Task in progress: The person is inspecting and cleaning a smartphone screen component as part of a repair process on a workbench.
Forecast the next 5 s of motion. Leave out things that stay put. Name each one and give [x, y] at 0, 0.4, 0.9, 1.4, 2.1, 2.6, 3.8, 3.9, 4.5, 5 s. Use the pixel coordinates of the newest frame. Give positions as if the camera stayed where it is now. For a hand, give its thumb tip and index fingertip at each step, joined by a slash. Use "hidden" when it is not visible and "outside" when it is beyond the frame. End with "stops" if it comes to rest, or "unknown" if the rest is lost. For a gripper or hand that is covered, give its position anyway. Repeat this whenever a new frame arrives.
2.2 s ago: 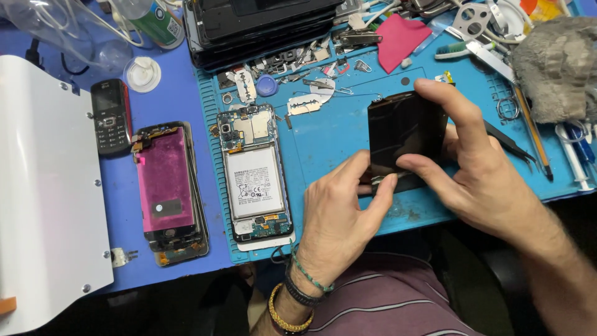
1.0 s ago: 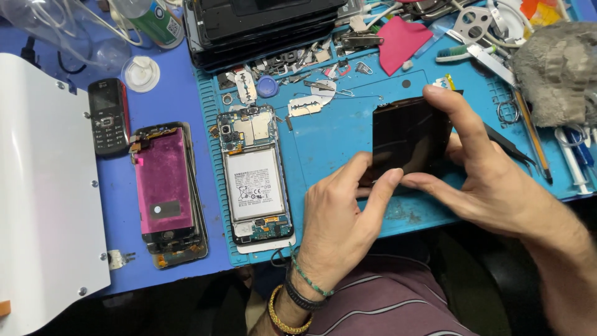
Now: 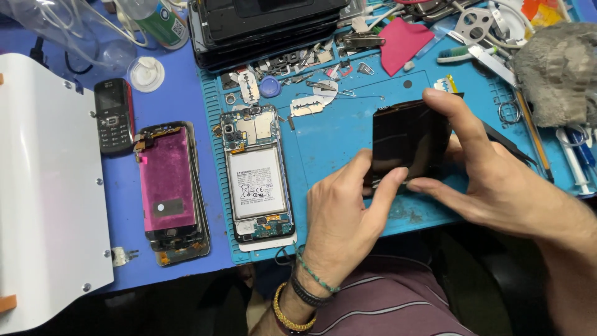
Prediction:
left hand: [400, 175]/[379, 173] [403, 184]/[381, 172] [402, 176]/[383, 169] [405, 191]/[390, 171] [401, 185]/[386, 171] [405, 185]/[385, 164] [392, 187]/[374, 173] [389, 190]/[377, 172] [378, 185]/[377, 157] [378, 196]/[371, 153]
right hand: [420, 191]/[431, 94] [419, 178]/[436, 89] [421, 202]/[432, 94] [419, 183]/[434, 91] [414, 203]/[426, 95] [424, 191]/[434, 96] [407, 185]/[431, 96] [401, 176]/[430, 95] [410, 196]/[424, 92] [385, 188]/[420, 89]

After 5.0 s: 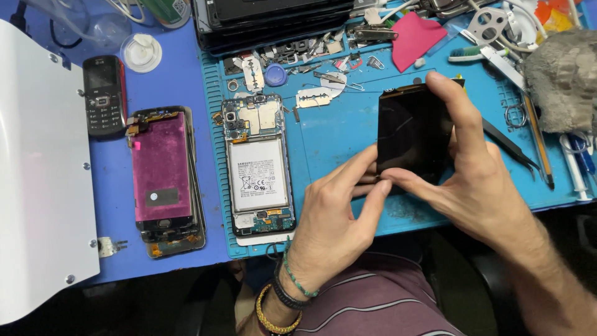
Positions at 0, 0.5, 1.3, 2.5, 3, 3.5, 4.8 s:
black smartphone screen panel: [415, 130] [414, 133] [412, 136] [402, 137] [406, 140] [406, 139] [404, 135]
left hand: [385, 191]/[380, 147] [375, 184]/[378, 148] [373, 171]/[378, 155] [362, 168]/[367, 151] stops
right hand: [390, 183]/[437, 82] [397, 183]/[436, 85] [387, 207]/[437, 84] [404, 189]/[428, 92] [406, 193]/[435, 96] [392, 189]/[435, 92] [415, 207]/[443, 129]

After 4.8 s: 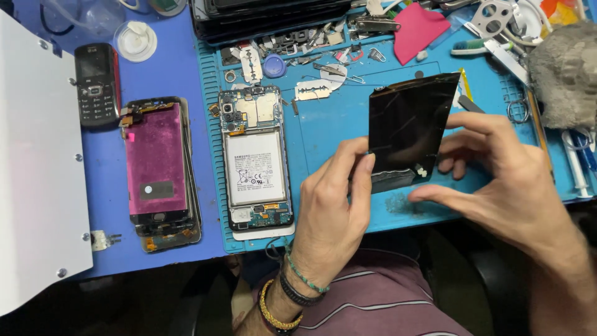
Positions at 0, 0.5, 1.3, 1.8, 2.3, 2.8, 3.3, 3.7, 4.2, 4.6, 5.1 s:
black smartphone screen panel: [409, 129] [335, 108] [380, 122] [414, 126] [416, 125] [407, 126] [404, 135] [402, 131] [395, 120] stops
left hand: [368, 165]/[373, 147] [317, 154]/[312, 134] [351, 161]/[350, 144] [375, 172]/[369, 135] [376, 177]/[375, 139] [385, 173]/[375, 126] [387, 184]/[378, 134] [382, 179]/[369, 125] [382, 173]/[356, 112] [380, 177]/[360, 113] [379, 168]/[356, 116]
right hand: [417, 203]/[449, 124] [464, 131]/[477, 98] [448, 120]/[451, 95] [416, 163]/[437, 125] [424, 172]/[439, 132] [415, 184]/[419, 146] [409, 187]/[414, 155] [409, 181]/[409, 149] [404, 182]/[409, 144] [403, 174]/[411, 139] [404, 183]/[407, 137]

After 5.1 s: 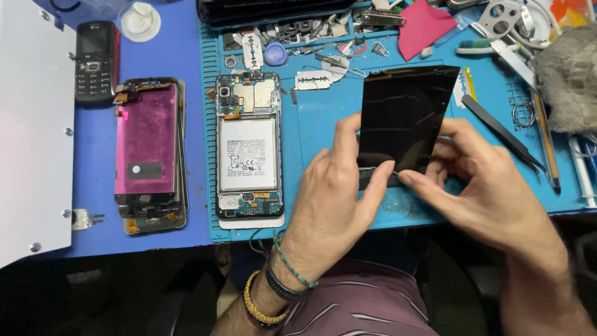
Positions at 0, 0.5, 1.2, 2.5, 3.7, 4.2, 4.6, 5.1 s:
black smartphone screen panel: [403, 121] [411, 120] [415, 122] [408, 122] [420, 128] [433, 132] stops
left hand: [384, 169]/[363, 114] [381, 186]/[368, 113] [374, 182]/[369, 124] [357, 169]/[364, 128] [370, 177]/[383, 122] [382, 186]/[396, 124] [381, 180]/[390, 127] [384, 182]/[399, 129]
right hand: [408, 188]/[414, 141] [404, 175]/[424, 131] [394, 172]/[440, 102] [390, 181]/[436, 106] [402, 173]/[457, 100] [412, 180]/[464, 108] [406, 178]/[457, 106] [403, 183]/[462, 109]

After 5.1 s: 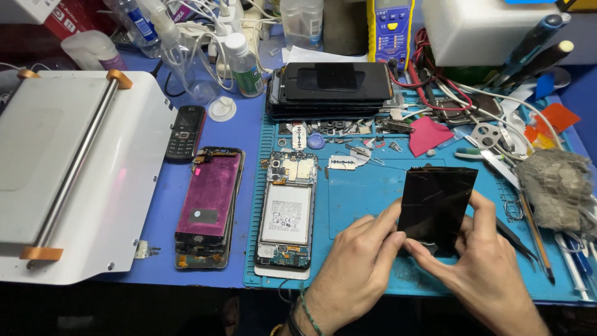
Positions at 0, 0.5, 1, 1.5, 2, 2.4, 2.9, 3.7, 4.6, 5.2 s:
left hand: [398, 240]/[409, 200] [394, 250]/[406, 201] [396, 238]/[403, 203] [391, 248]/[400, 203] [394, 245]/[395, 205] [389, 244]/[399, 195] [391, 250]/[392, 213] [394, 247]/[394, 212] [401, 247]/[395, 215] [406, 244]/[394, 215]
right hand: [415, 250]/[460, 192] [410, 246]/[460, 198] [416, 252]/[454, 197] [419, 246]/[456, 194] [414, 258]/[446, 197] [415, 248]/[454, 195] [419, 255]/[450, 203] [422, 278]/[446, 208] [425, 256]/[444, 208] [424, 265]/[443, 219]

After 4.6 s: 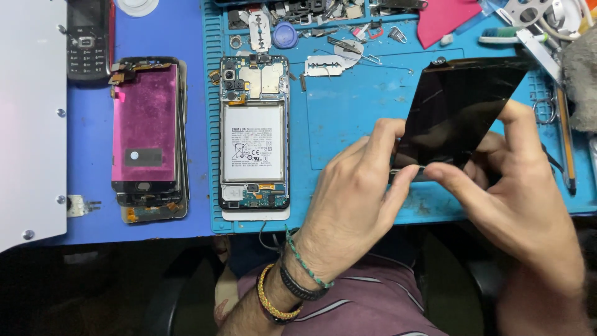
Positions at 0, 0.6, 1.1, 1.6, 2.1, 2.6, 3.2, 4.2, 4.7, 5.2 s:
black smartphone screen panel: [454, 112] [451, 113] [456, 115] [451, 115] [457, 117] [453, 117] [448, 112] [450, 111] [441, 121] [450, 119]
left hand: [408, 172]/[405, 133] [416, 171]/[403, 132] [420, 183]/[405, 130] [413, 171]/[402, 128] [416, 166]/[405, 134] [416, 176]/[406, 130] [423, 164]/[402, 114] [431, 168]/[411, 117] [430, 171]/[416, 139] [428, 181]/[418, 127]
right hand: [434, 177]/[471, 113] [430, 185]/[465, 128] [432, 176]/[467, 128] [441, 198]/[458, 115] [437, 186]/[461, 140] [441, 179]/[490, 108] [447, 195]/[467, 111] [448, 172]/[463, 116] [433, 182]/[459, 118] [433, 170]/[459, 121]

